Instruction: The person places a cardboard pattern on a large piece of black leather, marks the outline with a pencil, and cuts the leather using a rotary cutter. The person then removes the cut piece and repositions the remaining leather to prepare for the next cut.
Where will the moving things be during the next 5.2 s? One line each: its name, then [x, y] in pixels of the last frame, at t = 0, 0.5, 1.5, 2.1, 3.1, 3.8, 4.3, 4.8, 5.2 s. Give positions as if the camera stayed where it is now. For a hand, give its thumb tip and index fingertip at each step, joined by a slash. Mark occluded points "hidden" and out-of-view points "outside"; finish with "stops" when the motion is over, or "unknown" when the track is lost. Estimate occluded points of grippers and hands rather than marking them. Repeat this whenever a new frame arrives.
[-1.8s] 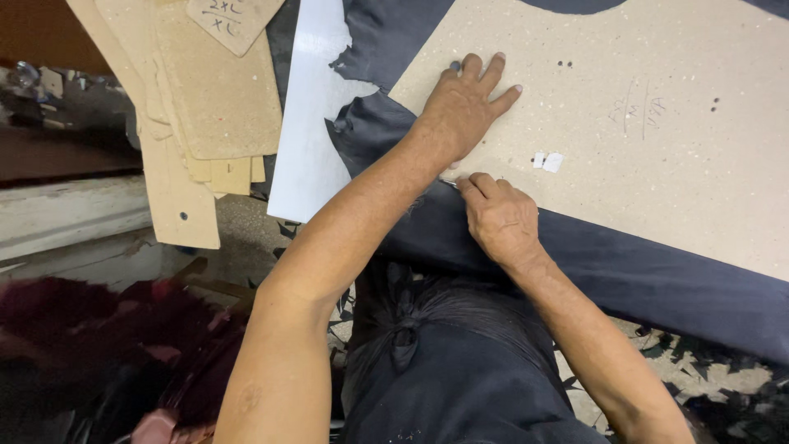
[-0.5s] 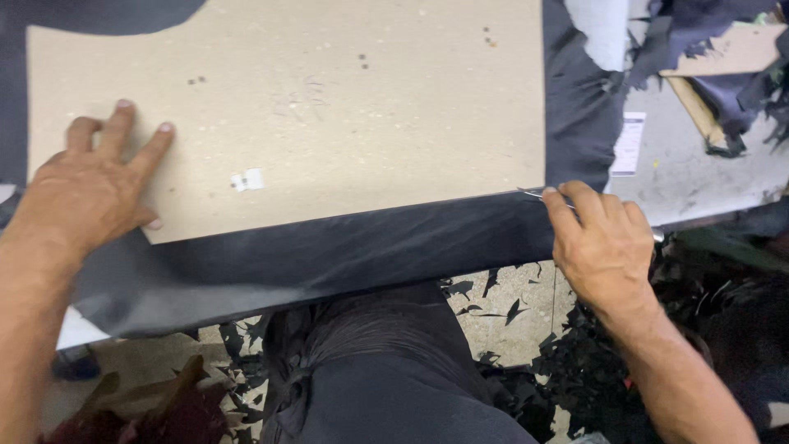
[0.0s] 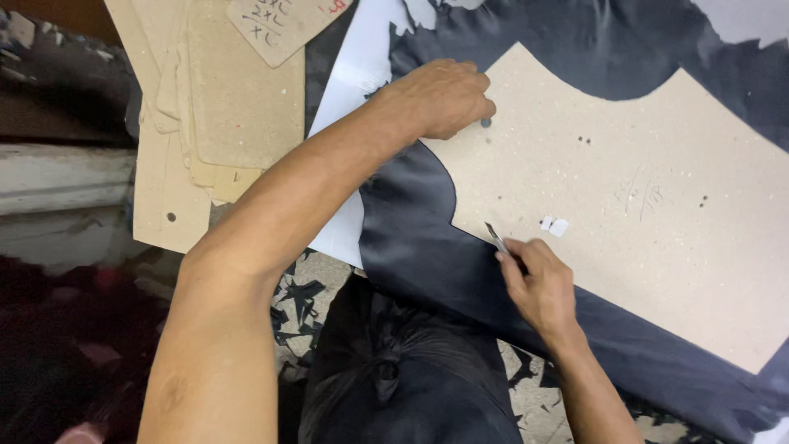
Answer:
metal cutting knife: [501, 244] [455, 160] [522, 233] [474, 101] [546, 63] [730, 67] [694, 147] [701, 87] outside
left hand: [470, 112]/[484, 112] [492, 99]/[522, 95] [484, 135]/[516, 119] [549, 162]/[530, 158] [550, 171]/[532, 107] [541, 177]/[516, 114] [537, 174]/[511, 114] [530, 166]/[506, 98] [508, 157]/[492, 91]
right hand: [501, 254]/[506, 243] [446, 169]/[451, 163] [526, 245]/[524, 236] [470, 121]/[448, 113] [559, 69]/[547, 52] [734, 85]/[685, 78] [698, 148]/[697, 153] [704, 86]/[698, 75] outside

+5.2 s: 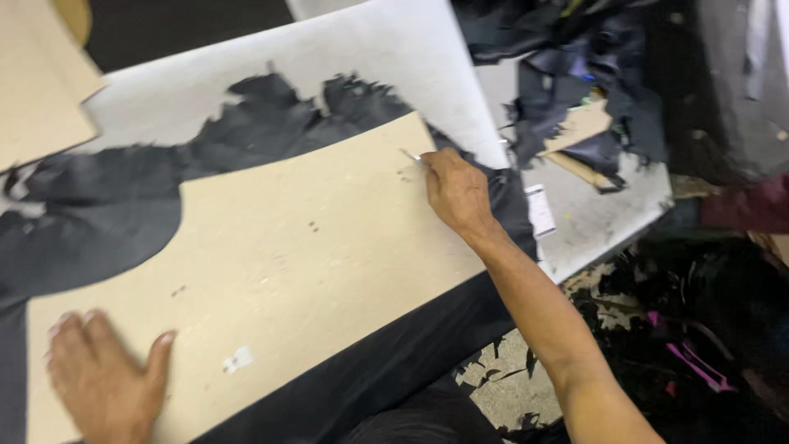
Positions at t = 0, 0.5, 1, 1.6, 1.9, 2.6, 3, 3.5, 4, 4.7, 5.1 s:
metal cutting knife: [425, 163] [479, 151] stops
amber pen: hidden hidden hidden [646, 56] [650, 97] [610, 171] [576, 181] [441, 160] [434, 162] [413, 182] [335, 211]
bunch of black leather scraps: [592, 117] [592, 117] [592, 117] [592, 117] [579, 96] [579, 134] stops
right hand: [428, 169]/[426, 160] [544, 168]/[553, 150] [605, 82]/[597, 71] [636, 61]/[639, 59] [647, 83]/[651, 80] [618, 139]/[618, 137] [562, 184]/[546, 163] [423, 174]/[425, 158] [419, 176]/[416, 168] [400, 193]/[402, 178] [329, 219]/[326, 206]

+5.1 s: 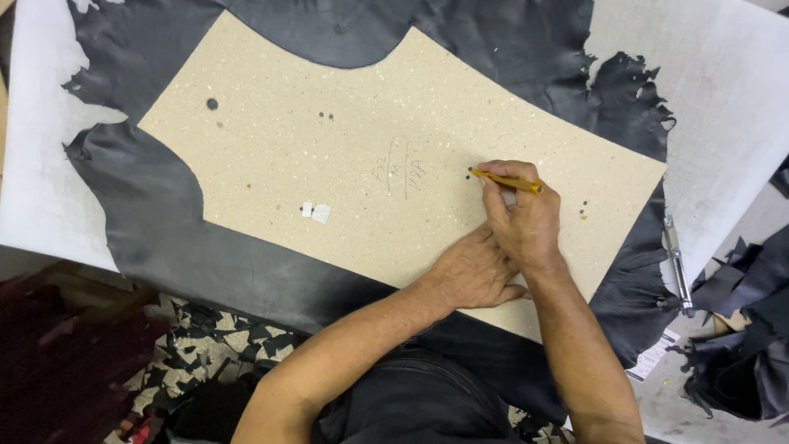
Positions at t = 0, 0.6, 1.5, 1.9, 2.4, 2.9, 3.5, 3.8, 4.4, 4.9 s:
large cardboard pattern: [401, 179] [401, 179] [401, 179] [401, 179] [401, 179] [418, 182] [333, 33] outside outside outside
amber pen: [508, 181] [491, 206] [694, 323] outside [773, 339] stops
large black leather panel: hidden hidden hidden hidden hidden hidden [430, 232] [430, 232] [420, 175] [444, 185]
bunch of black leather scraps: [746, 345] [746, 345] [746, 345] outside [773, 276] stops
left hand: [528, 297]/[526, 249] [506, 279]/[520, 236] [514, 280]/[530, 221] [499, 270]/[512, 213] [494, 264]/[514, 215] [358, 112]/[332, 34] outside outside [209, 120]/[181, 94] [283, 172]/[275, 160]
right hand: [485, 176]/[496, 164] [487, 215]/[495, 199] [689, 333]/[700, 332] [777, 333]/outside [484, 339]/[503, 324] [488, 304]/[509, 297] [502, 296]/[542, 298] [504, 304]/[539, 308] [545, 289]/[577, 300] [515, 274]/[552, 274]

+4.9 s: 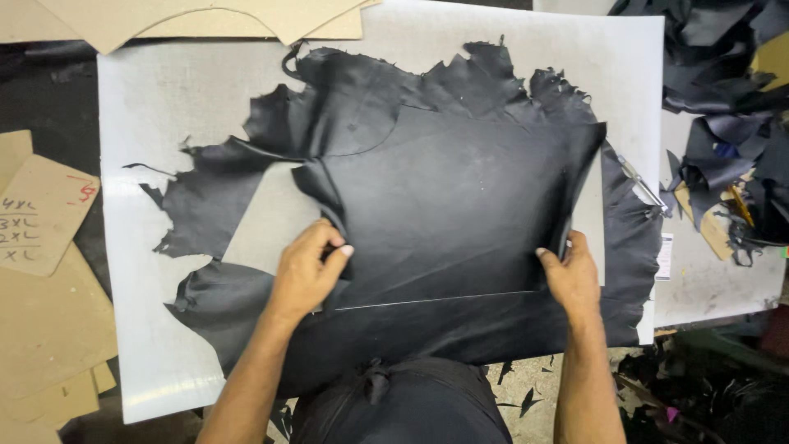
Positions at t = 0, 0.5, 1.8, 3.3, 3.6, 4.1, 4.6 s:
large black leather panel: [450, 210] [426, 221] [394, 283] [295, 12] stops
ragged black leather hide: [357, 101] [351, 102] [381, 183] [375, 180] [383, 184] [342, 172] [355, 197]
left hand: [345, 249]/[334, 243] [325, 182]/[325, 175] [340, 164]/[336, 164] [291, 195]/[280, 176] [287, 180]/[260, 170] [173, 206]/[149, 212] [237, 241]/[217, 235]
right hand: [538, 250]/[562, 238] [485, 223]/[516, 201] [451, 301]/[434, 288] unknown

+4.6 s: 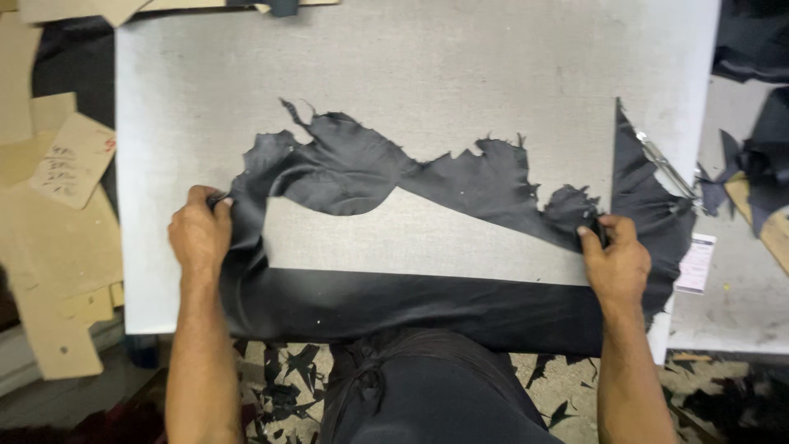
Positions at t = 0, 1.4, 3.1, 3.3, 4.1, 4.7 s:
metal cutting knife: [663, 164] [663, 164] hidden [516, 224] [490, 297] [478, 227]
small cardboard template with size labels: [71, 160] [71, 160] [71, 160] [71, 160] [422, 202] [421, 197]
ragged black leather hide: [351, 166] [412, 198] [382, 200] [399, 217] stops
left hand: [229, 197]/[214, 191] [415, 262]/[404, 218] [315, 210]/[298, 184] [149, 164]/[109, 138] [406, 208]/[429, 182] [443, 264]/[440, 212]
right hand: [583, 230]/[607, 223] [425, 220]/[441, 162] unknown

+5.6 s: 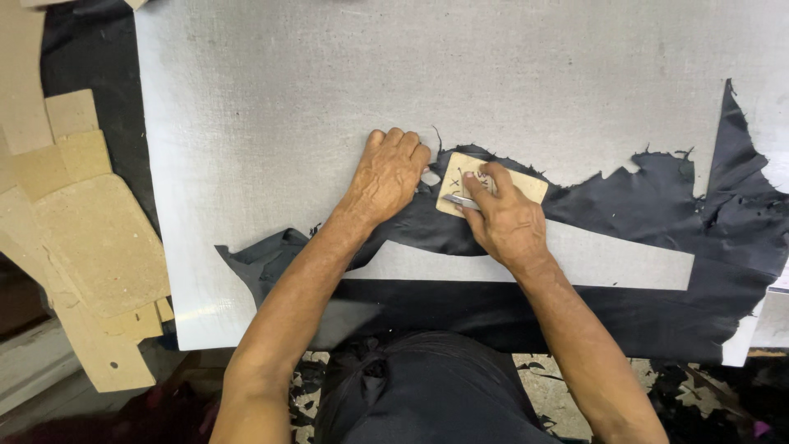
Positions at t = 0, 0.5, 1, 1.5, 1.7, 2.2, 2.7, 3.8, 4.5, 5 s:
metal cutting knife: [464, 202] [484, 211] [561, 179] [472, 158] [523, 179] [546, 197] [522, 268] [462, 231] [537, 244] [622, 167]
small cardboard template with size labels: [492, 191] [506, 198] [489, 196] [489, 196] [489, 196] [489, 196] [489, 196] [489, 196] [498, 190] [475, 62]
small black leather piece: hidden hidden hidden hidden hidden hidden hidden hidden [480, 215] [597, 178]
left hand: [423, 160]/[419, 161] [428, 179]/[428, 179] [473, 244]/[471, 210] [496, 272]/[489, 209] [494, 266]/[487, 207] [482, 219]/[519, 186] [494, 197]/[523, 194] [485, 178]/[536, 183] [464, 175]/[515, 137] [456, 139]/[455, 94]
right hand: [466, 211]/[471, 179] [478, 215]/[485, 184] [550, 193]/[559, 162] [477, 171]/[470, 151] [502, 189]/[495, 164] [540, 213]/[547, 203] [517, 279]/[526, 274] [472, 241]/[468, 230] [529, 247]/[540, 236] [620, 167]/[631, 157]

